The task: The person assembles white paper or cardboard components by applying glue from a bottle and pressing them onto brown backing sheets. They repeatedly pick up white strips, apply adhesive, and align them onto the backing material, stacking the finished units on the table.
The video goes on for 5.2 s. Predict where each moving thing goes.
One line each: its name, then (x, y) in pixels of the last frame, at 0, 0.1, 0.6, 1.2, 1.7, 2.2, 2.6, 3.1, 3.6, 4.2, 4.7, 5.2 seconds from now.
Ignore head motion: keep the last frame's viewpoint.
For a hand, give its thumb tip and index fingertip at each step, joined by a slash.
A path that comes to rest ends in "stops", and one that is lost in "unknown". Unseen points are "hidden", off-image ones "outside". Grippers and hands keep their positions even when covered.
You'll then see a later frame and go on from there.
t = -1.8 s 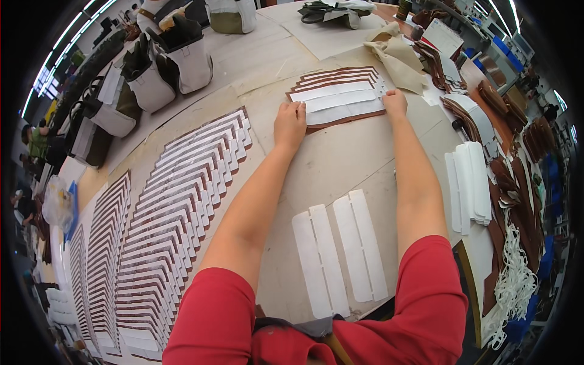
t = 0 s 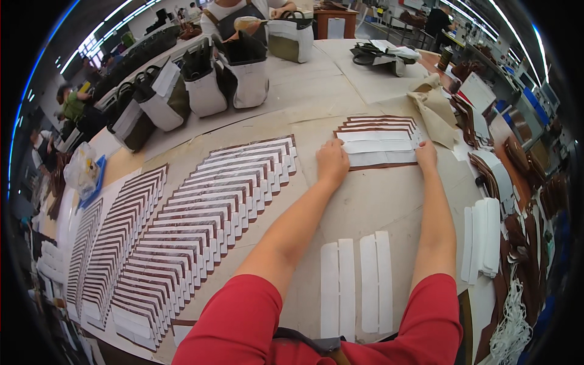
white slotted paper strip: (338, 288) (338, 288) (338, 288) (338, 288) (338, 288) (338, 288) (338, 288) (338, 288) (338, 288) (343, 284) (272, 272) (218, 304)
left hand: (340, 148)/(339, 143) (336, 150)/(336, 144) (337, 153)/(338, 146) (337, 152)/(338, 149) (338, 151)/(339, 149) (341, 144)/(338, 146) (316, 205)/(316, 198) (321, 339)/(323, 330) (327, 335)/(326, 332) (334, 331)/(335, 327) (226, 292)/(221, 292) (166, 310)/(164, 310)
right hand: (417, 149)/(420, 145) (412, 148)/(416, 144) (413, 144)/(417, 141) (412, 145)/(411, 141) (411, 149)/(407, 140) (413, 146)/(417, 137) (452, 154)/(455, 154) (450, 280)/(452, 288) (421, 312)/(423, 310) (401, 322)/(406, 322) unknown

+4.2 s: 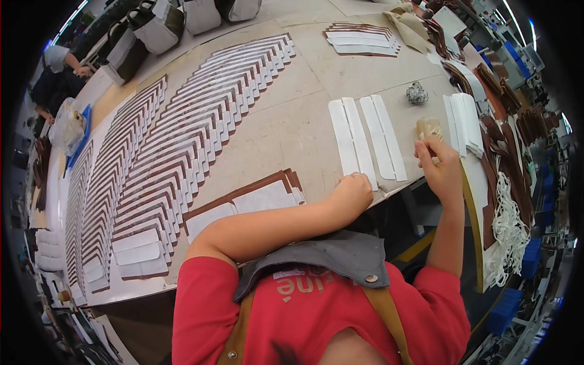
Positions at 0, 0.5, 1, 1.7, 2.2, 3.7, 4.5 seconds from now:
white slotted paper strip: (352, 142) (296, 110) (244, 150) (233, 196) (237, 221) stops
brown backing panel with white lining: (240, 206) (240, 206) (240, 206) (240, 206) (240, 206) (240, 206) (241, 226)
left hand: (352, 195)/(352, 191) (255, 129)/(250, 129) (183, 177)/(182, 176) (182, 223)/(181, 219) (203, 256)/(195, 255) (202, 252)/(201, 234) (199, 240)/(198, 233)
right hand: (418, 145)/(421, 151) (509, 327)/(517, 339) (498, 328)/(485, 337) (288, 155)/(290, 138) (300, 217)/(299, 192) (294, 214)/(283, 198) (286, 183)/(283, 177)

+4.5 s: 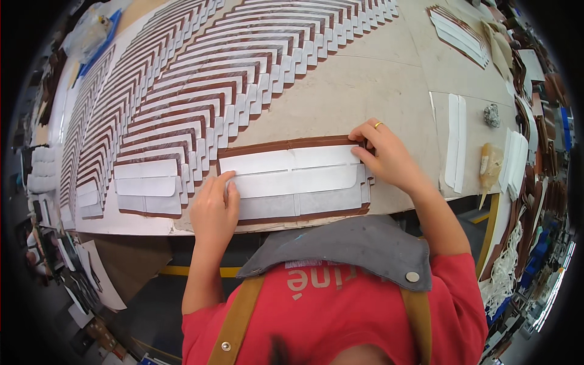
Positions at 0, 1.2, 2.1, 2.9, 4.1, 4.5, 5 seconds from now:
white slotted paper strip: (290, 171) (357, 151) (352, 150) (356, 153) stops
brown backing panel with white lining: (292, 181) (359, 165) (355, 165) (356, 164) stops
left hand: (231, 185)/(231, 175) (349, 176)/(355, 156) (326, 176)/(331, 152) (291, 166)/(284, 147) (315, 163)/(322, 143) (342, 172)/(359, 151) (341, 169)/(356, 153)
right hand: (358, 149)/(357, 141) (380, 160)/(369, 142) (361, 178)/(355, 149) (329, 171)/(320, 160) (378, 142)/(375, 129) (372, 136)/(370, 131) (411, 154)/(407, 146)

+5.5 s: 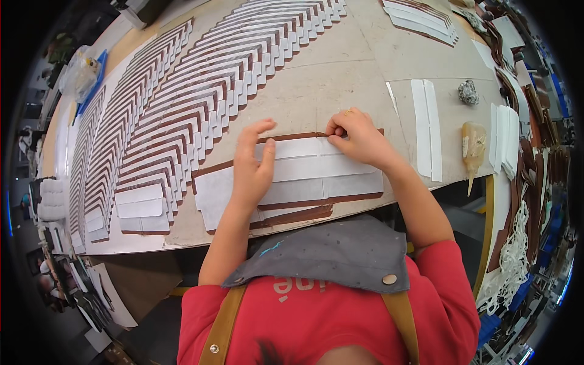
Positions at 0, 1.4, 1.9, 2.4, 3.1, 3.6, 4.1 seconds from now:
white slotted paper strip: (318, 156) (397, 58) (419, 20) (413, 24) stops
brown backing panel with white lining: (319, 170) (393, 71) (417, 29) stops
left hand: (271, 144)/(272, 124) (319, 48)/(311, 25) (376, 9)/(379, 4) (376, 13)/(379, 13) (375, 14)/(375, 12) (376, 17)/(375, 14) (379, 18)/(377, 15)
right hand: (335, 139)/(335, 135) (446, 76)/(445, 72) (447, 33)/(455, 31) (440, 35)/(448, 35) stops

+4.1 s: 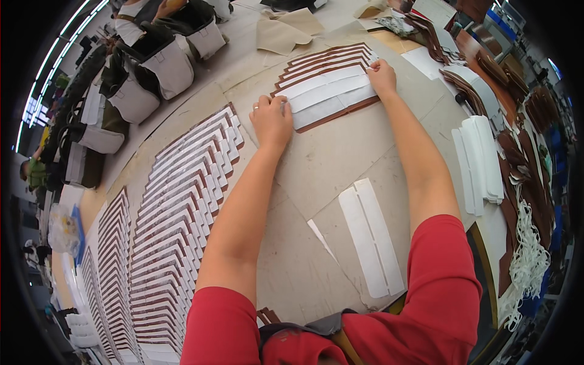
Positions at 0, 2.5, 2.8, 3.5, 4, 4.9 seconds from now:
white slotted paper strip: (370, 238) (373, 216) (291, 251) (216, 304) (244, 332) (249, 331)
left hand: (287, 106)/(284, 101) (379, 270)/(377, 264) (246, 322)/(242, 323) (190, 352)/(182, 355) (215, 358)/(210, 353) (216, 357)/(208, 343)
right hand: (369, 70)/(372, 68) (436, 287)/(432, 276) (368, 275)/(374, 245) (267, 304)/(268, 276) (285, 332)/(274, 326) (285, 331)/(272, 324)

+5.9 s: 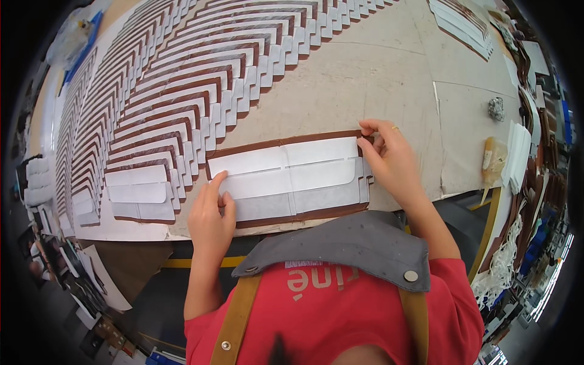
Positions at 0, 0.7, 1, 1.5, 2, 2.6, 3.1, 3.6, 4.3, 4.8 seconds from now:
white slotted paper strip: (284, 168) (334, 159) (335, 160) (334, 160) (330, 160) (334, 159) (342, 149) (447, 32) (445, 25) (445, 25)
brown backing panel with white lining: (287, 180) (333, 172) (333, 172) (333, 173) (330, 171) (332, 172) (339, 162) (443, 40) (442, 33) (442, 32)
left hand: (225, 196)/(224, 175) (270, 180)/(274, 159) (270, 180)/(274, 159) (270, 182)/(274, 159) (302, 185)/(305, 155) (260, 165)/(253, 132) (262, 151)/(259, 131) (409, 5)/outside (418, 5)/outside (414, 4)/outside
right hand: (366, 142)/(365, 128) (409, 139)/(409, 129) (356, 142)/(354, 132) (349, 141)/(350, 138) (347, 143)/(343, 130) (409, 146)/(408, 129) (406, 135)/(404, 129) (484, 46)/(483, 43) (470, 36)/(475, 37) (473, 39)/(471, 35)

